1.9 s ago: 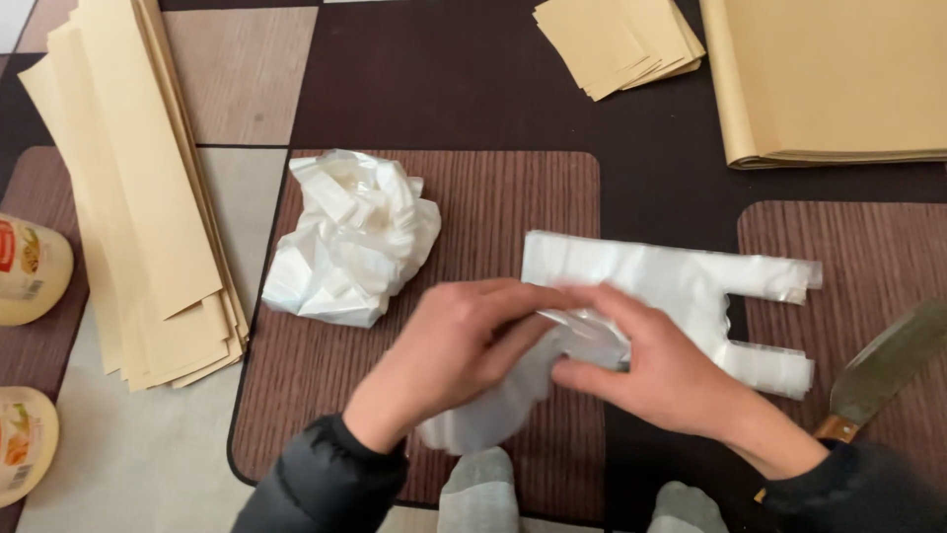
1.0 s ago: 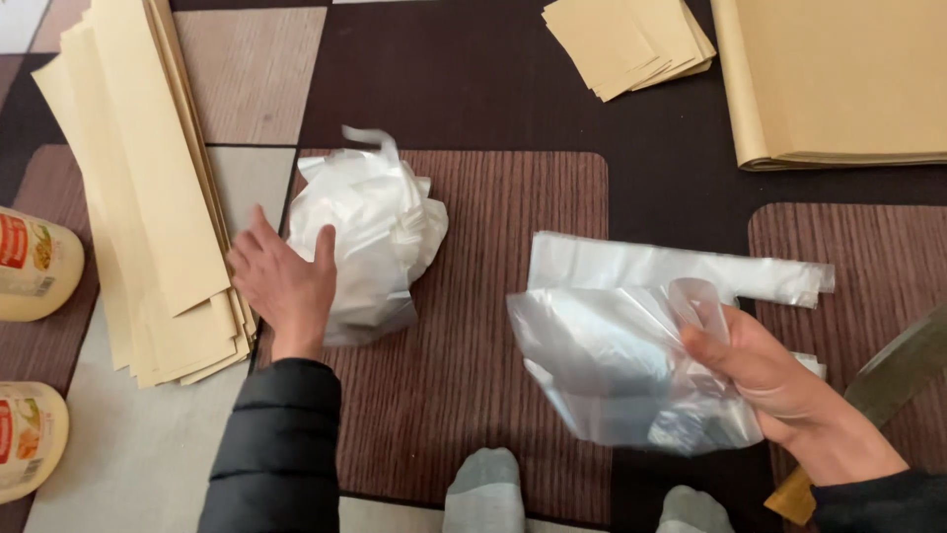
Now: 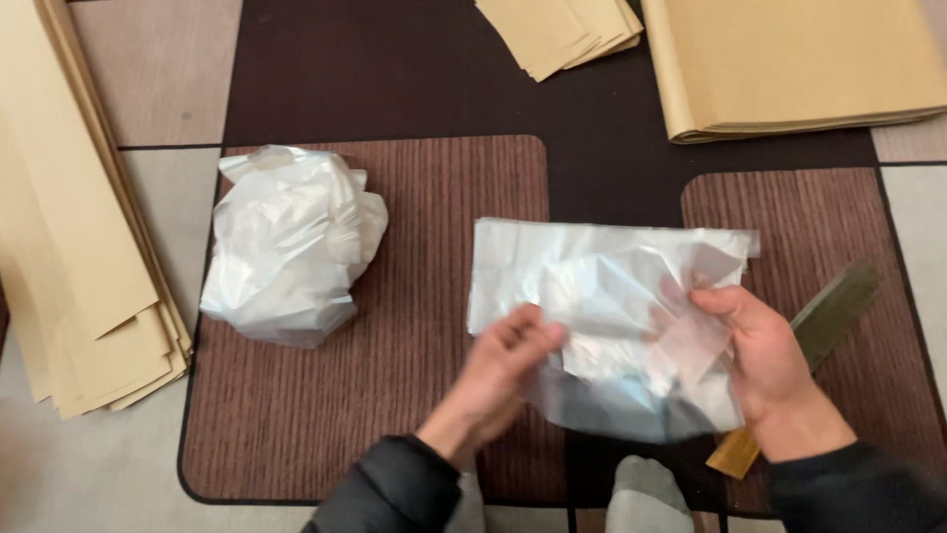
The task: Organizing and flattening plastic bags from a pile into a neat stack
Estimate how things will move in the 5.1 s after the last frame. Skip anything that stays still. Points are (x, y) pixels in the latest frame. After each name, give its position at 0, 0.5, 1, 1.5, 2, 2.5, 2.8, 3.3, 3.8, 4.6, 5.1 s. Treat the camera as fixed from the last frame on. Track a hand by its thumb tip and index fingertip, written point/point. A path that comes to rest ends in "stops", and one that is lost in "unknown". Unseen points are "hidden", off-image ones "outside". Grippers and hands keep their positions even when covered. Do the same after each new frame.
translucent plastic bag: (636, 343) (610, 322) (601, 283) (593, 283) (587, 284) (588, 283) (587, 283) (587, 283) (568, 281) hidden hidden
translucent plastic bag: (281, 255) (281, 255) (281, 255) (281, 255) (281, 255) (281, 255) (281, 255) (281, 255) (267, 250) (547, 297) (614, 266)
left hand: (558, 333)/(548, 332) (508, 302)/(482, 268) (501, 272)/(496, 267) (499, 277)/(481, 240) (507, 288)/(502, 273) (509, 289)/(504, 270) (509, 287)/(504, 268) (477, 281)/(485, 266) (334, 284)/(268, 270) (485, 342)/(423, 289) (511, 260)/(506, 255)
right hand: (696, 297)/(676, 274) (708, 306)/(677, 313) (671, 260)/(684, 272) (710, 264)/(721, 256) (745, 307)/(770, 355) (675, 270)/(691, 273) (720, 245)/(728, 228) (652, 290)/(661, 256) (576, 298)/(577, 270) (602, 254)/(567, 229) (766, 225)/(766, 192)

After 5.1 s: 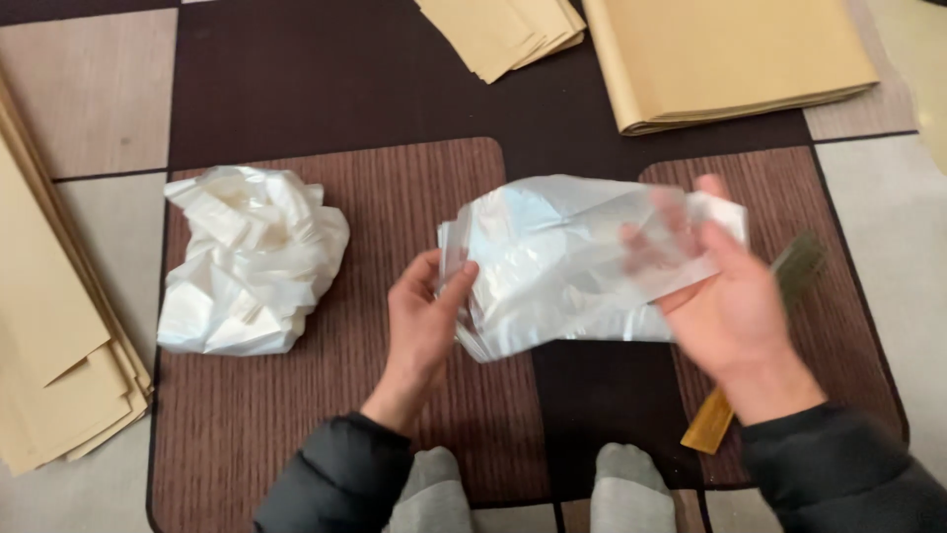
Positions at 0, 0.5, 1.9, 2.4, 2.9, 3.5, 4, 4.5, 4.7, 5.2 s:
translucent plastic bag: (570, 264) (565, 284) (546, 279) (543, 278) (519, 282) stops
translucent plastic bag: hidden hidden hidden hidden hidden (223, 294) (248, 324) (465, 321) (522, 307) (569, 338)
translucent plastic bag: hidden hidden hidden hidden hidden hidden (241, 376) (378, 305) (254, 267) (217, 280)
left hand: (470, 265)/(465, 261) (496, 271)/(464, 236) (471, 275)/(448, 211) (469, 301)/(465, 282) (350, 280)/(353, 263) (167, 302)/(180, 317) (198, 257)/(220, 232) (328, 246)/(331, 242) (170, 239)/(161, 246) (452, 298)/(450, 256)
right hand: (708, 212)/(705, 180) (670, 251)/(654, 271) (570, 307)/(570, 261) (578, 301)/(571, 256) (566, 300)/(568, 245) (544, 308)/(548, 259) (518, 308)/(523, 230) (510, 311)/(500, 325) (547, 286)/(565, 313) (585, 256)/(559, 262)

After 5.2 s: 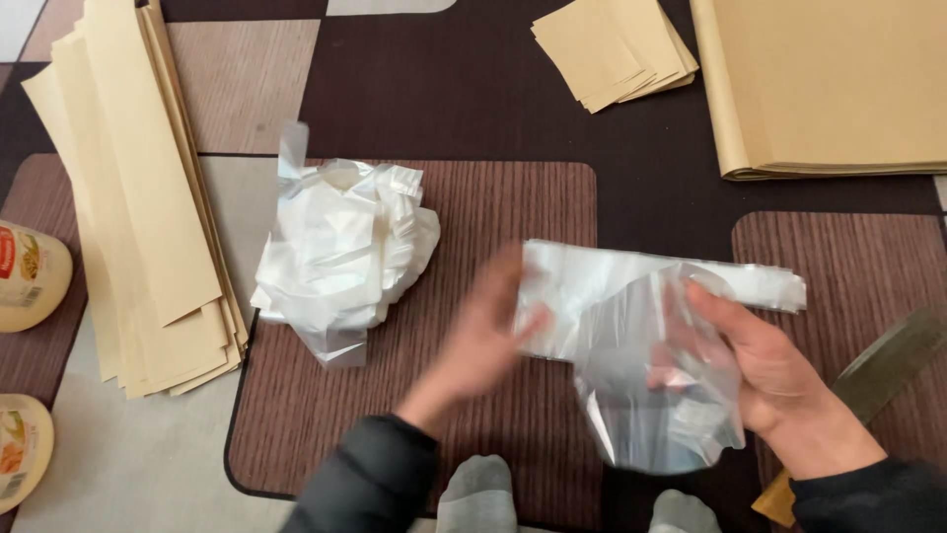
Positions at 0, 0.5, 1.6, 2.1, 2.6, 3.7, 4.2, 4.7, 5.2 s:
translucent plastic bag: (658, 370) (631, 332) (633, 324) (633, 315) stops
left hand: (544, 310)/(544, 270) (533, 290)/(530, 310) (551, 288)/(522, 263) (556, 307)/(551, 289) (564, 314)/(553, 288) (562, 316)/(552, 290) (564, 317)/(555, 289) (565, 318)/(554, 289) (544, 308)/(547, 287)
right hand: (687, 290)/(657, 293) (731, 327)/(718, 320) (693, 381)/(728, 349) (677, 327)/(727, 306) (781, 277)/(775, 288) (772, 361)/(772, 362) (771, 379)/(769, 371) (768, 354)/(772, 346) (714, 373)/(726, 352)

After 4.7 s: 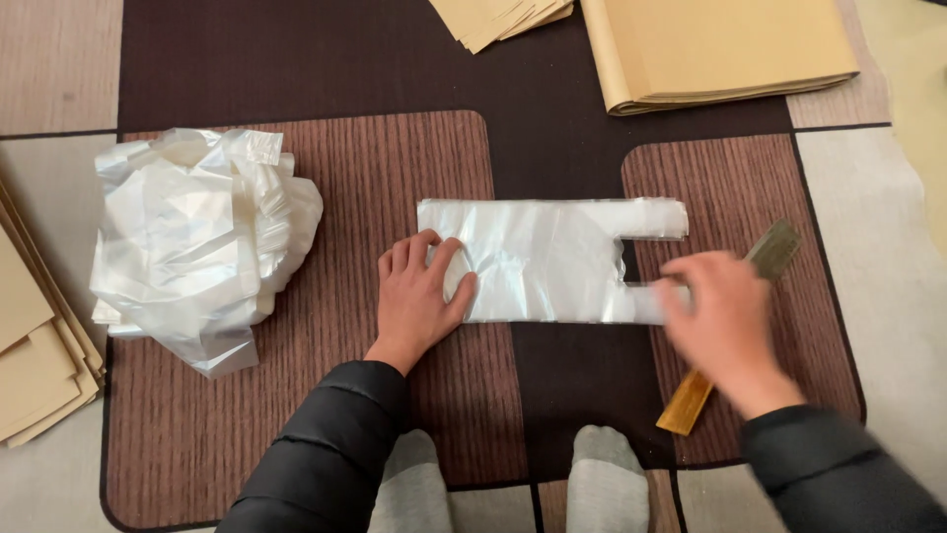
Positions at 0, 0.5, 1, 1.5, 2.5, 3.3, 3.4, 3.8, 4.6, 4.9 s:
translucent plastic bag: (175, 249) (175, 249) (175, 249) (183, 244) (514, 194) (532, 248) (533, 258) (517, 266) stops
left hand: (470, 275)/(456, 248) (448, 268)/(447, 246) (377, 270)/(378, 253) (234, 283)/(222, 274) (456, 191)/(444, 178) (436, 191)/(450, 192) (435, 206)/(443, 211) (427, 223)/(433, 223) (433, 251)/(416, 248) (435, 246)/(403, 211)
right hand: (660, 280)/(664, 272) (618, 306)/(627, 284) (621, 273)/(624, 249) (520, 280)/(516, 255) (689, 172)/(640, 127) (623, 286)/(604, 270) (646, 264)/(620, 261) (600, 310)/(599, 268) (604, 229)/(621, 221) (630, 219)/(658, 189)

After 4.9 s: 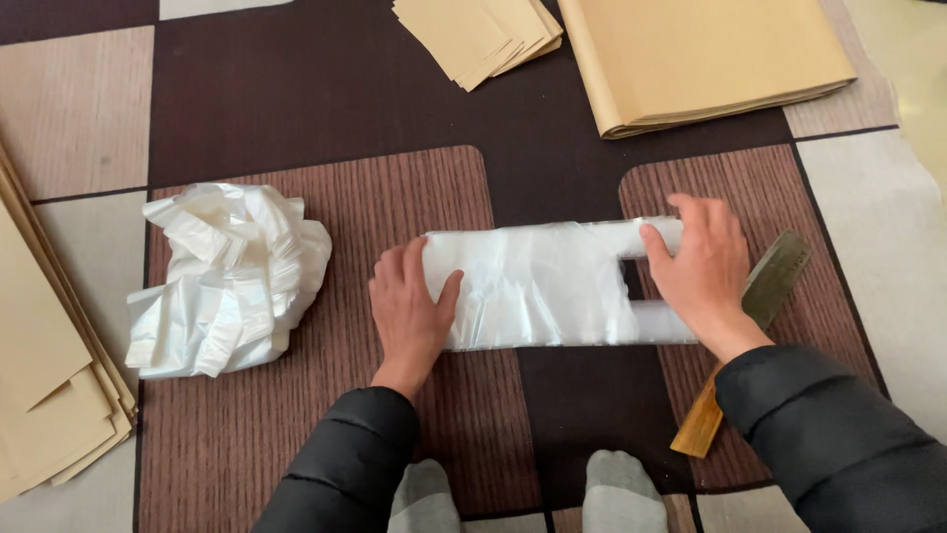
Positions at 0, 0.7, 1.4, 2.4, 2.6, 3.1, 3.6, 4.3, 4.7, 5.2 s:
translucent plastic bag: (536, 286) (536, 286) (536, 285) (523, 286) (512, 287) stops
translucent plastic bag: hidden hidden hidden hidden hidden hidden hidden hidden (230, 320) (67, 319)
small bunch of plastic bags: hidden hidden hidden hidden hidden hidden hidden hidden (202, 351) outside
left hand: (455, 271)/(421, 239) (471, 297)/(464, 278) (471, 301)/(465, 274) (443, 305)/(443, 289) (404, 305)/(405, 285) (193, 317)/(181, 306) (162, 333)/(158, 332) (197, 312)/(114, 294) (208, 337)/(176, 335) (36, 358)/(10, 328)
right hand: (648, 233)/(675, 201) (662, 237)/(672, 228) (684, 208)/(671, 197) (572, 309)/(569, 270) (569, 303)/(569, 267) (546, 321)/(544, 288) (545, 329)/(541, 301) (547, 333)/(542, 306) (547, 337)/(540, 308) (543, 340)/(537, 314)

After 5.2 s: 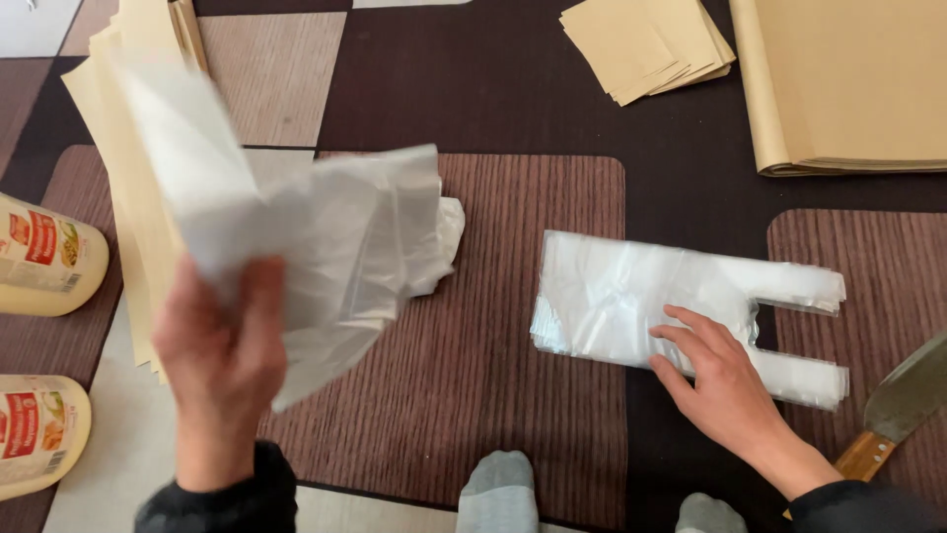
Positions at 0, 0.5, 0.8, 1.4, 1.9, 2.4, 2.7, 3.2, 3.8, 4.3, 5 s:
translucent plastic bag: (289, 237) (407, 307) (406, 309) (317, 308) (488, 319) (556, 379) (656, 317) (639, 333) (640, 382) (657, 369) (661, 308)
small bunch of plastic bags: (340, 281) (392, 347) (393, 359) (393, 359) (393, 359) (388, 338) (359, 336) (366, 350) stops
left hand: (265, 262)/(249, 235) (397, 269)/(359, 256) (385, 303)/(387, 297) (170, 300)/(197, 310) (532, 370)/(561, 352) (446, 372)/(435, 325) (395, 369)/(383, 327) (530, 349)/(495, 270) (543, 316)/(536, 327) (557, 323)/(543, 344) (573, 271)/(557, 278)
right hand: (655, 362)/(651, 335) (656, 368)/(650, 342) (655, 364)/(651, 339) (652, 364)/(646, 343) (606, 363)/(598, 278) (594, 360)/(577, 363) (686, 297)/(669, 289) (677, 312)/(652, 299) (758, 357)/(721, 341) (807, 313)/(767, 404) (756, 258)/(744, 324)

